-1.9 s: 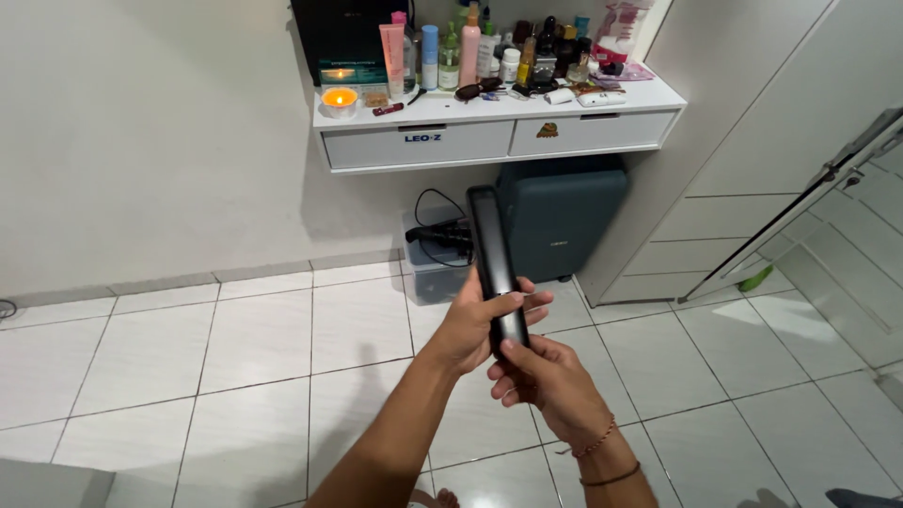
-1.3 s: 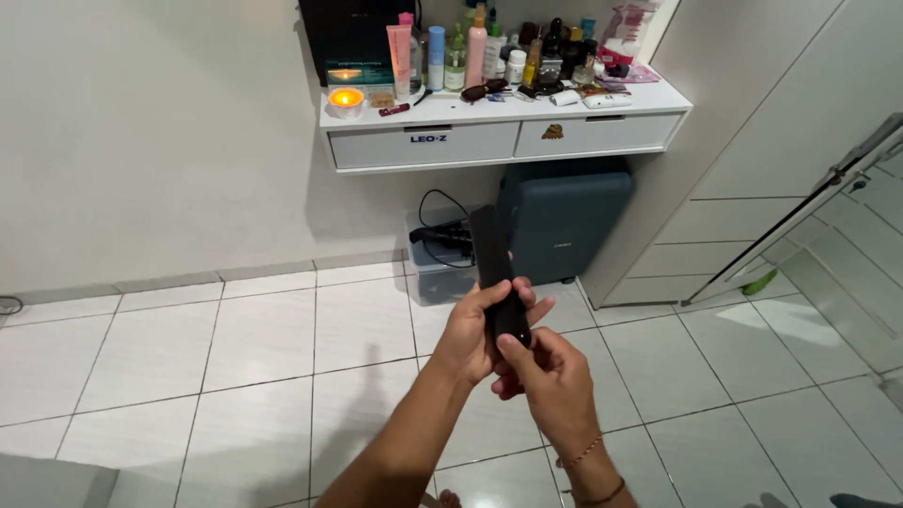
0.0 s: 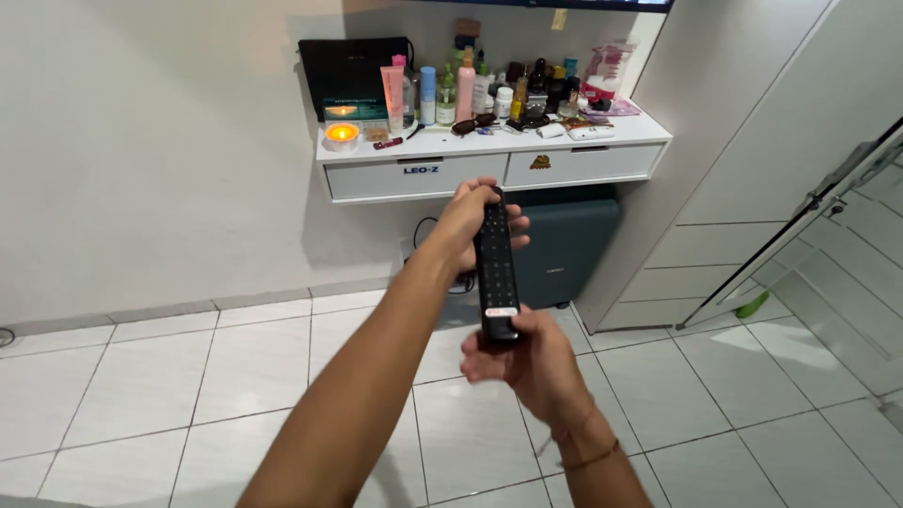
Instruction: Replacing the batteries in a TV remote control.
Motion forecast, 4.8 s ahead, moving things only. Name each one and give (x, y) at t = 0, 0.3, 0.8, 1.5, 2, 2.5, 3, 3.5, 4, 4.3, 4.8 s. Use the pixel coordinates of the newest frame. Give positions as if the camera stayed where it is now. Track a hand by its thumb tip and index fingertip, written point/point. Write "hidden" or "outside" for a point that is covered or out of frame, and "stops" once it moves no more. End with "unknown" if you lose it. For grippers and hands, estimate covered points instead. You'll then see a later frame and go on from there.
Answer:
black TV remote control: (495, 268) (511, 216) (549, 120) (564, 84) (569, 95) (564, 107) (556, 112) (570, 138) (588, 166) (494, 276) (522, 275)
left hand: (494, 194)/(493, 181) (524, 138)/(533, 156) (561, 28)/(571, 53) outside/(590, 17) (588, 4)/(592, 29) (583, 17)/(586, 34) (578, 28)/(577, 43) (548, 12)/(594, 65) (453, 114)/(527, 110) (436, 128)/(506, 112) (423, 176)/(484, 154)
right hand: (521, 310)/(486, 319) (520, 192)/(494, 211) (564, 73)/(527, 94) (579, 32)/(553, 44) (584, 47)/(550, 69) (579, 61)/(550, 83) (570, 72)/(540, 94) (581, 117)/(544, 142) (598, 144)/(563, 145) (508, 254)/(494, 280) (522, 276)/(507, 304)

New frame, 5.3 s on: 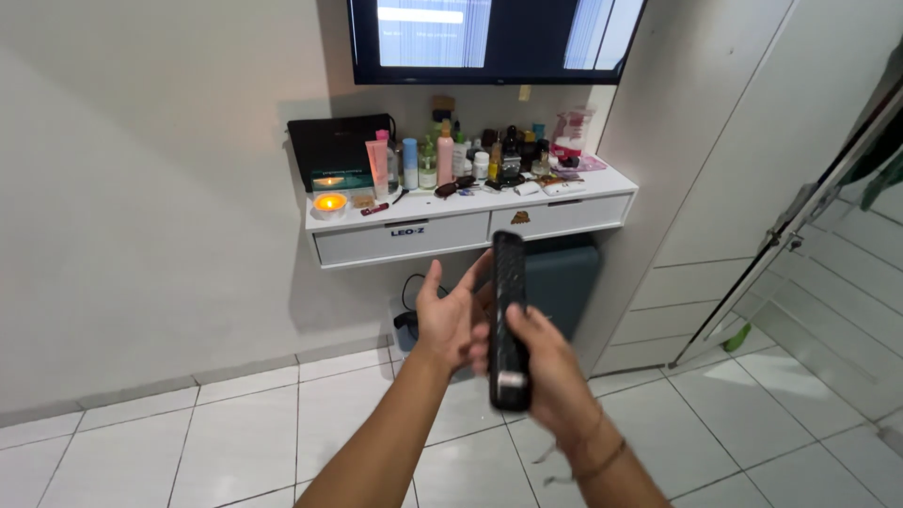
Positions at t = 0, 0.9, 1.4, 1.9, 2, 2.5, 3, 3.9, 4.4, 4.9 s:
black TV remote control: (508, 322) (469, 319) (483, 375) (469, 366) (467, 360) (455, 310) (435, 258) (418, 244) (422, 245) (433, 244)
black battery cover: hidden (511, 356) (501, 316) (468, 304) (465, 298) (455, 255) (467, 219) (427, 213) (431, 212) (429, 189)
black AAA battery: hidden hidden hidden hidden hidden hidden (433, 228) (413, 215) (414, 216) (425, 215)
left hand: (433, 258)/(493, 250) (461, 306)/(475, 291) (469, 351)/(492, 338) (473, 325)/(488, 328) (471, 319)/(484, 324) (457, 285)/(462, 284) (432, 239)/(441, 237) (416, 223)/(422, 226) (417, 223)/(424, 226) (426, 222)/(435, 227)
right hand: (513, 311)/(496, 318) (491, 362)/(506, 324) (514, 308)/(513, 293) (478, 309)/(470, 287) (476, 303)/(468, 281) (461, 264)/(462, 247) (487, 218)/(482, 211) (429, 226)/(435, 213) (435, 225)/(445, 206) (446, 192)/(435, 196)

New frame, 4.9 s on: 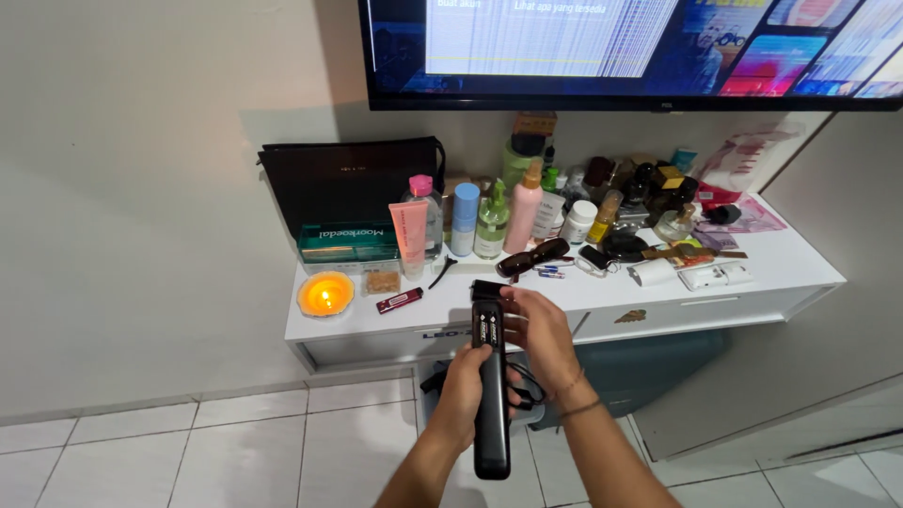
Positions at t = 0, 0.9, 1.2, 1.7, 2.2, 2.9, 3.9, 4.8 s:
black TV remote control: (490, 388) (525, 450) (523, 456) (529, 468) (532, 476) (537, 485) (546, 488) (578, 479)
black AAA battery: (483, 329) (518, 400) (517, 411) (523, 422) (524, 429) hidden hidden hidden
left hand: (483, 346)/(496, 350) (496, 430)/(485, 418) (497, 425)/(484, 382) (504, 421)/(510, 396) (513, 421)/(518, 402) (541, 426)/(525, 407) (476, 398)/(488, 390) (532, 316)/(535, 323)
right hand: (522, 294)/(502, 292) (545, 363)/(503, 358) (549, 367)/(500, 359) (560, 375)/(510, 363) (559, 380)/(512, 368) (564, 390)/(515, 383) (579, 392)/(530, 378) (618, 397)/(570, 377)

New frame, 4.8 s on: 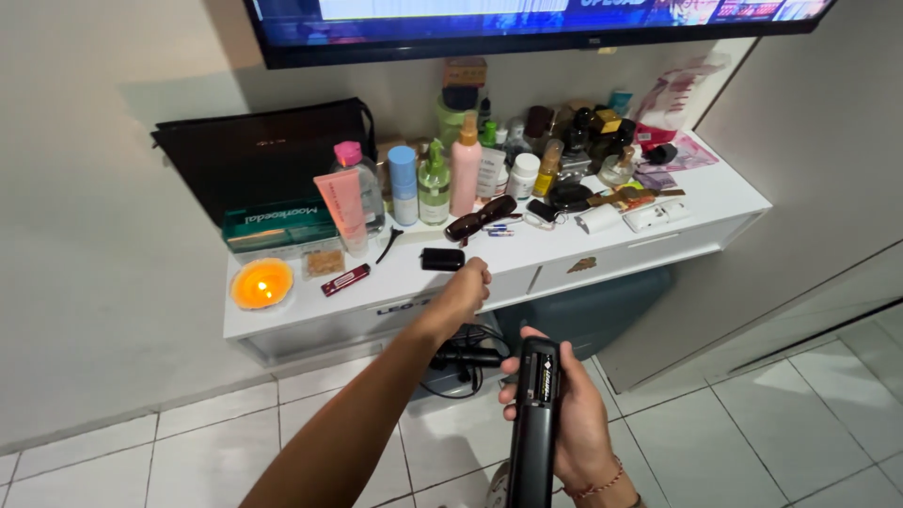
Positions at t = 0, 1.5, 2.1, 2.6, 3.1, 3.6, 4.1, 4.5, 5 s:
black TV remote control: (535, 428) (558, 329) (534, 366) (517, 422) (512, 433) (511, 443) (514, 450) stops
blue and white AAA battery: (501, 233) hidden (506, 279) (485, 344) (483, 367) (502, 386) stops
left hand: (484, 277)/(487, 283) (510, 229)/(511, 224) (507, 288)/(504, 274) (477, 337)/(477, 322) (477, 365)/(487, 342) (504, 390)/(493, 359) (507, 394)/(504, 370) (513, 411)/(504, 402) (507, 415)/(481, 383)
right hand: (567, 344)/(521, 331) (586, 254)/(545, 251) (562, 288)/(518, 281) (546, 333)/(499, 325) (544, 342)/(492, 329) (543, 348)/(490, 335) (542, 350)/(493, 341) (546, 356)/(497, 343) (543, 360)/(489, 343)

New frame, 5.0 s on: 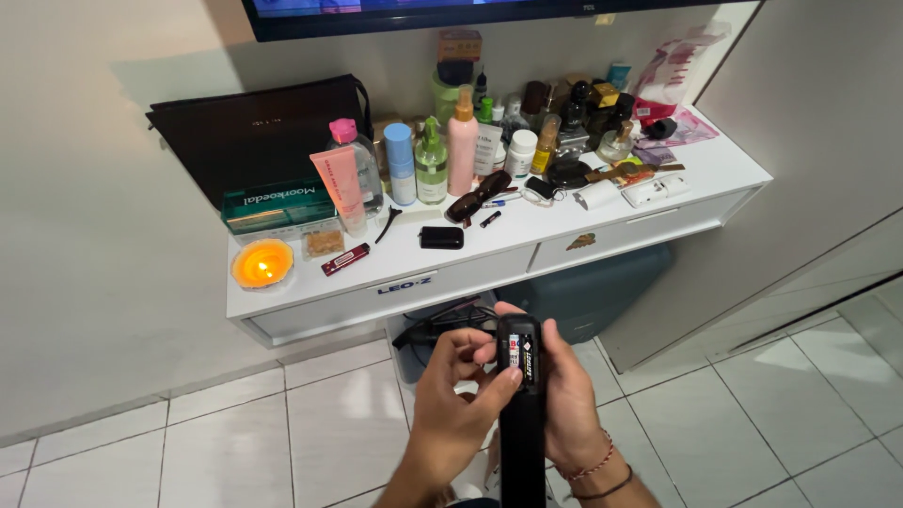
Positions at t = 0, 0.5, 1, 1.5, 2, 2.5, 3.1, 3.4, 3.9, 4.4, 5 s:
black TV remote control: (522, 412) (513, 401) (473, 339) (512, 353) (573, 444) outside outside outside outside outside outside
left hand: (516, 375)/(490, 346) (470, 387)/(476, 390) (461, 345)/(486, 343) (498, 383)/(530, 358) (564, 462)/(596, 452) outside outside outside outside unknown
right hand: (550, 322)/(497, 308) (511, 340)/(503, 339) (511, 409)/(486, 398) (542, 318)/(520, 299) (603, 355)/(566, 336) outside outside outside outside outside outside/(732, 438)

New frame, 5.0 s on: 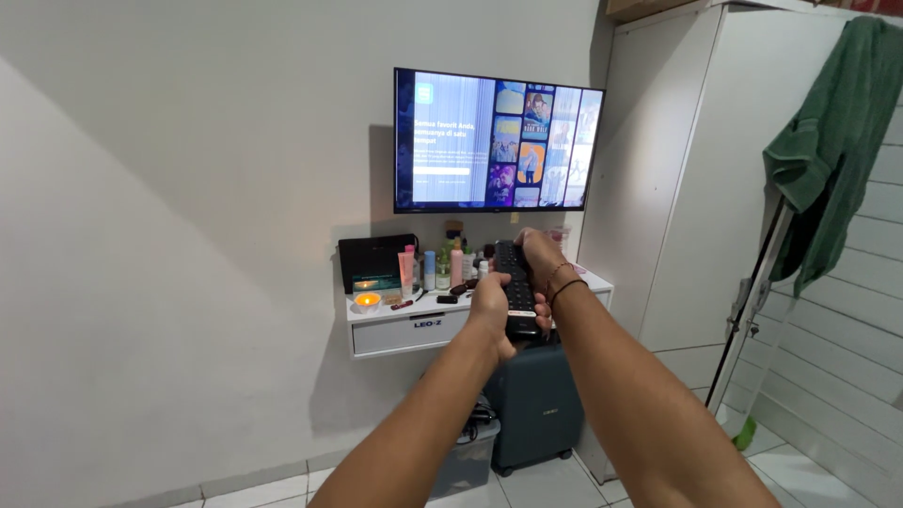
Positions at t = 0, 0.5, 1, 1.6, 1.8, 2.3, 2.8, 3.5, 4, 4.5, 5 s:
black TV remote control: (515, 289) (516, 292) (492, 342) (440, 420) (450, 422) (481, 441) (479, 444) (497, 438) (500, 454) (504, 506) outside
blue and white AAA battery: hidden hidden hidden hidden hidden hidden hidden (505, 490) outside outside outside
left hand: (508, 275)/(532, 286) (510, 277)/(532, 294) (476, 328)/(508, 329) (391, 403)/(447, 397) (422, 403)/(463, 412) (462, 424)/(499, 446) (469, 430)/(493, 428) (485, 433)/(495, 409) (488, 457)/(500, 426) (492, 477)/(507, 452) (491, 488)/(507, 459)
right hand: (516, 238)/(500, 251) (519, 237)/(500, 248) (560, 262)/(519, 278) (620, 408)/(550, 371) (515, 414)/(508, 424) (520, 465)/(485, 455) (488, 460)/(494, 473) (509, 488)/(505, 477) (520, 449)/(505, 458) (518, 423)/(493, 430) (521, 412)/(496, 423)

